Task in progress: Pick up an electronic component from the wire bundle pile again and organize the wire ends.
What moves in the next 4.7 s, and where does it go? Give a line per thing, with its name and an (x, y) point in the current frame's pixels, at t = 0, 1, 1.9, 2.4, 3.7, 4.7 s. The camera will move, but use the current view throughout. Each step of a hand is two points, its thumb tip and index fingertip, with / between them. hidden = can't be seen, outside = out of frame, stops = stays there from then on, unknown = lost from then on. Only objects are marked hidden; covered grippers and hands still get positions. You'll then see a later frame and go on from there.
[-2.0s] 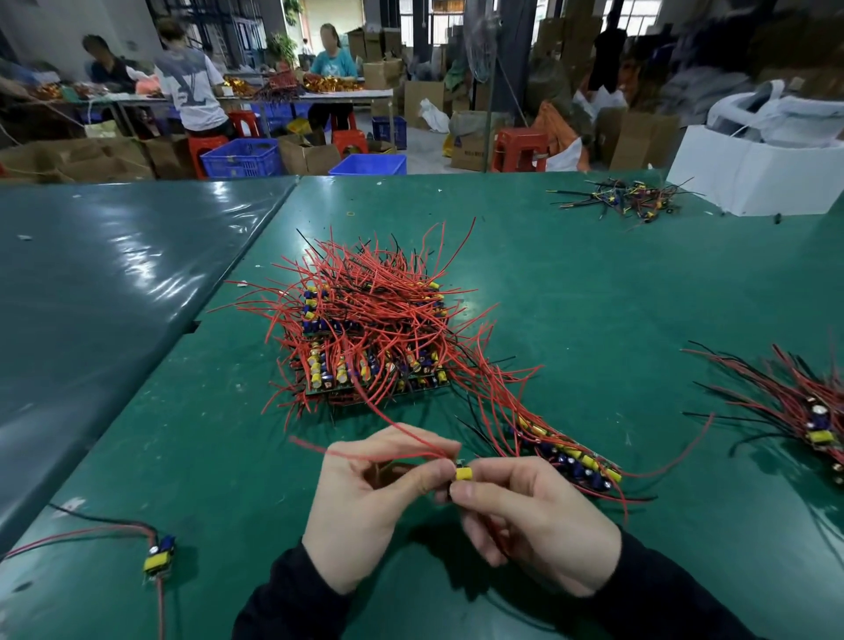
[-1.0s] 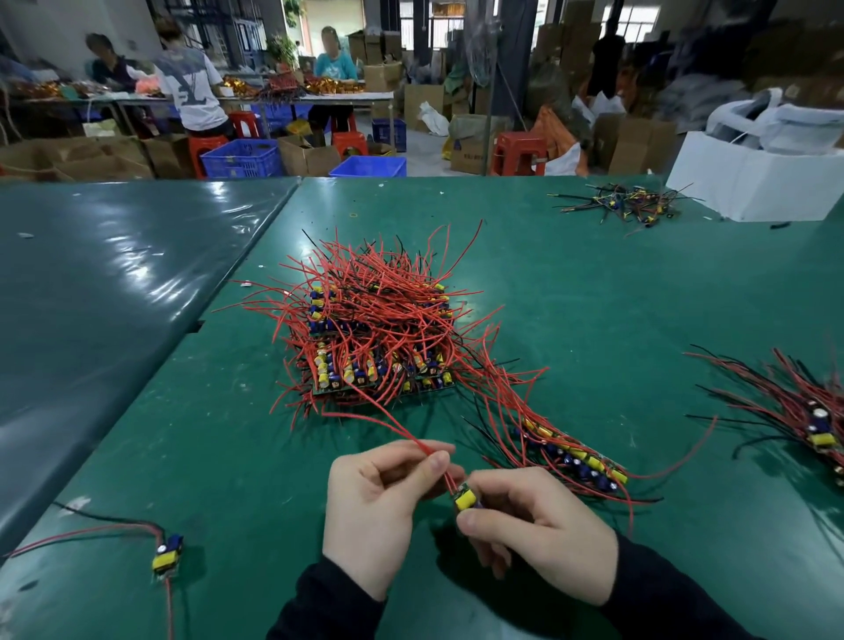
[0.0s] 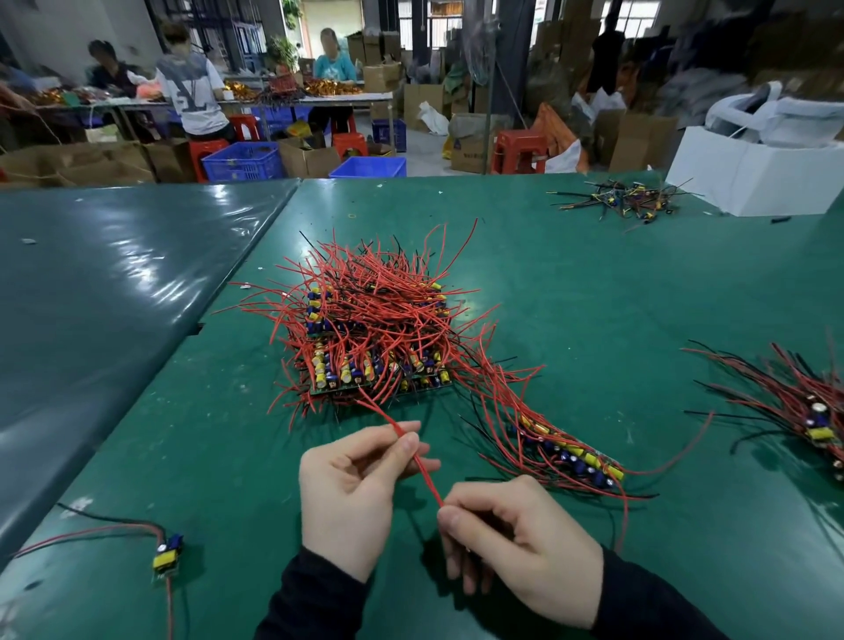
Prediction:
small yellow-blue circuit board with wires: (462, 544) (463, 560) (465, 550) (458, 568) (467, 453) (469, 491)
left hand: (411, 440)/(419, 432) (356, 405)/(368, 397) (401, 426)/(413, 423) (371, 408)/(386, 400) (461, 464)/(469, 454) (468, 477)/(467, 486)
right hand: (438, 499)/(454, 547) (436, 516)/(453, 567) (434, 506)/(443, 548) (424, 527)/(423, 569) (473, 478)/(474, 457) (454, 504)/(428, 488)

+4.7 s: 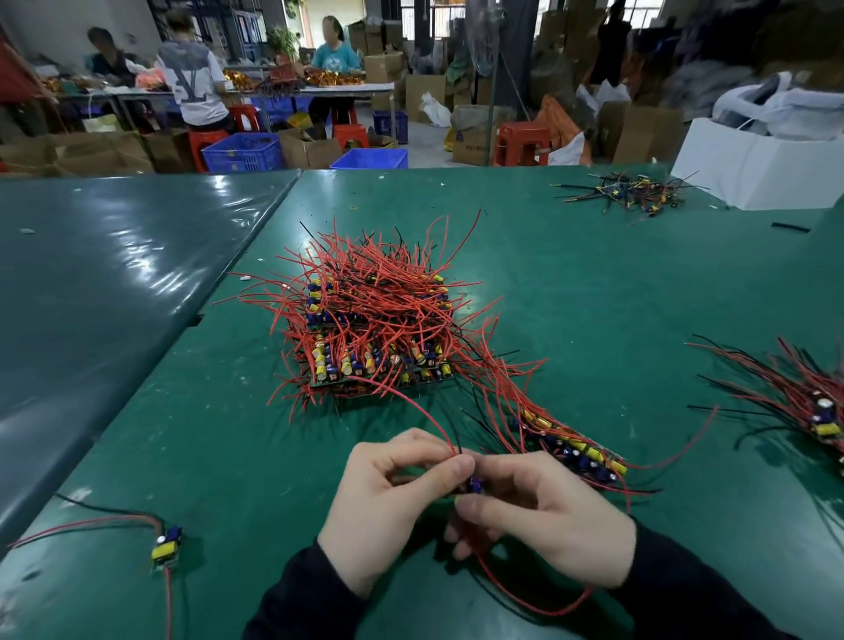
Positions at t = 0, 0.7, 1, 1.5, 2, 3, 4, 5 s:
small yellow-blue circuit board with wires: (472, 486) (468, 503) (468, 525) (463, 536) (462, 534) (458, 548) (440, 510) hidden
left hand: (471, 471)/(470, 480) (464, 460)/(471, 469) (467, 468)/(469, 473) (431, 441)/(441, 455) (465, 473)/(458, 483) (386, 409)/(411, 420) (303, 385)/(330, 395) unknown
right hand: (457, 499)/(431, 482) (451, 495)/(463, 524) (451, 489)/(460, 525) (442, 502)/(451, 541) (447, 500)/(441, 532) (438, 516)/(436, 550) (445, 554)/(430, 537) unknown

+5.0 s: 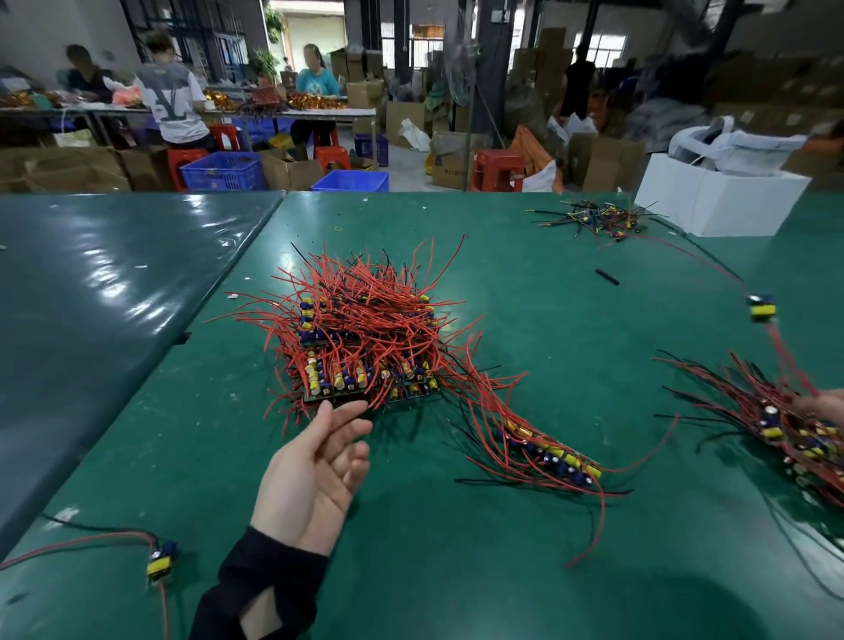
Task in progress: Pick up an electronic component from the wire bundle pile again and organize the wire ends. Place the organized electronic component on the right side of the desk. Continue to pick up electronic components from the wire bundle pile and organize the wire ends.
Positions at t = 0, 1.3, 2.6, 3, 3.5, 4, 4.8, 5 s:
strip of joined circuit boards with wires: (551, 454) (466, 481) (473, 499) (481, 474) (551, 434) (560, 436) stops
small yellow-blue circuit board with wires: hidden hidden hidden (438, 487) (384, 438) (450, 449) (451, 487) (446, 497)

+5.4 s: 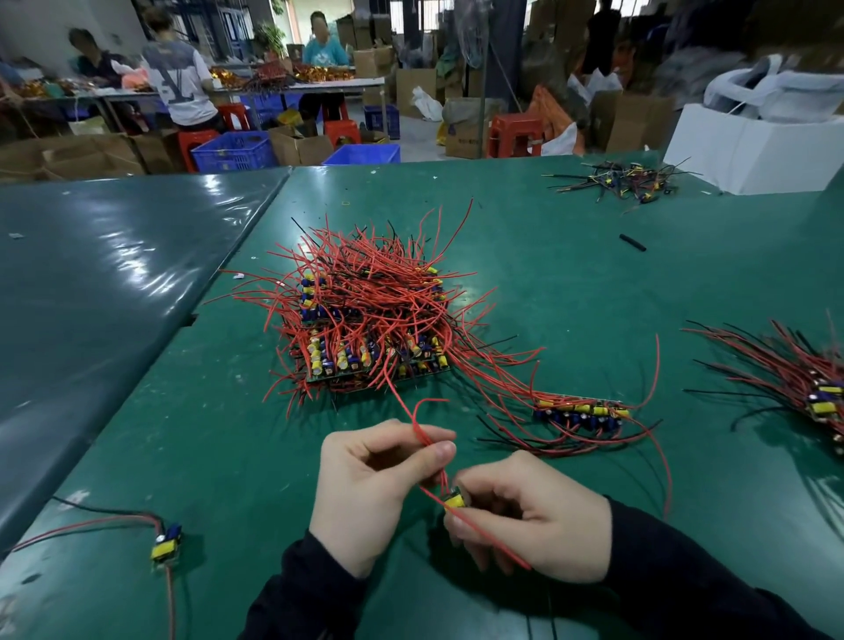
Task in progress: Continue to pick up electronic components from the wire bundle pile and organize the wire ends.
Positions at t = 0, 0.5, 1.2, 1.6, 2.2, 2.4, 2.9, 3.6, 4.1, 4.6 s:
small yellow-blue circuit board with wires: (455, 500) (473, 513) (480, 532) (477, 548) (475, 547) (472, 532) (477, 527) (477, 521) (481, 523) (477, 548)
left hand: (456, 454)/(456, 443) (425, 431)/(446, 419) (422, 423)/(429, 405) (404, 420)/(413, 404) (385, 397)/(378, 416) (387, 407)/(394, 391) (427, 434)/(445, 418) (405, 408)/(438, 417) (384, 404)/(415, 389) (380, 405)/(410, 394)
right hand: (442, 507)/(464, 532) (444, 470)/(441, 503) (443, 488)/(448, 525) (434, 506)/(441, 539) (436, 503)/(437, 537) (439, 490)/(436, 520) (441, 480)/(427, 511) (447, 476)/(436, 504) (439, 478)/(430, 510) (430, 501)/(425, 533)

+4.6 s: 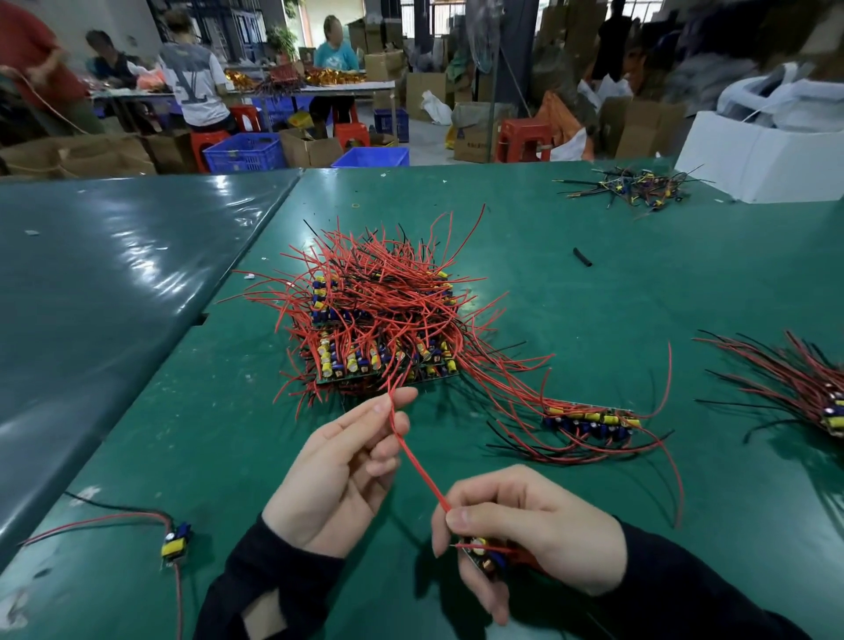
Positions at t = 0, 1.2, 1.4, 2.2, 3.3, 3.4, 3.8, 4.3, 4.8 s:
small yellow-blue circuit board with wires: (487, 557) (480, 547) (479, 550) (486, 528) (488, 563) (488, 568) (492, 559) (488, 545) (490, 577)
left hand: (390, 409)/(420, 399) (364, 393)/(376, 376) (362, 398)/(378, 380) (449, 455)/(459, 417) (401, 413)/(406, 404) (399, 406)/(398, 387) (364, 387)/(368, 359) (430, 429)/(434, 413) (361, 385)/(376, 371)
right hand: (440, 507)/(434, 540) (444, 509)/(445, 529) (444, 509)/(446, 532) (455, 478)/(449, 507) (441, 513)/(437, 547) (439, 517)/(434, 551) (443, 508)/(442, 544) (443, 492)/(440, 527) (440, 523)/(428, 556)

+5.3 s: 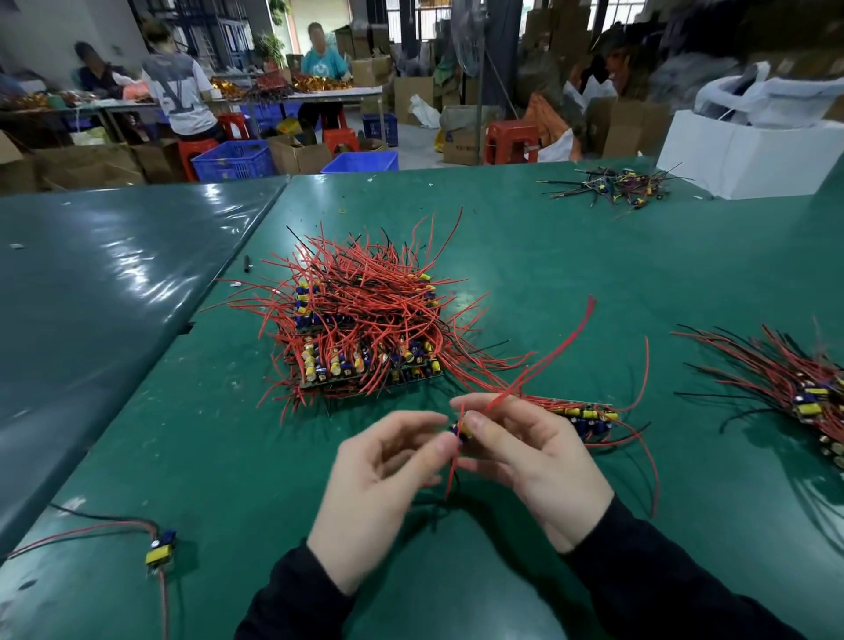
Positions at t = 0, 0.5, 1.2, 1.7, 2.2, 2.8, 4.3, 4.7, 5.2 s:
small yellow-blue circuit board with wires: (462, 430) (468, 405) (438, 424) (442, 449) (447, 480) (465, 517) (462, 526) (458, 523) (464, 537)
left hand: (465, 445)/(452, 428) (371, 401)/(384, 397) (406, 419)/(424, 407) (427, 430)/(433, 412) (444, 455)/(445, 444) (455, 470)/(441, 438) (415, 440)/(422, 441) (428, 439)/(428, 448) (378, 426)/(389, 416)
right hand: (468, 425)/(448, 409) (487, 409)/(474, 392) (450, 455)/(450, 458) (444, 444)/(439, 431) (433, 490)/(447, 512) (443, 488)/(421, 491) (428, 475)/(443, 522) (426, 486)/(454, 535) (417, 487)/(435, 531)

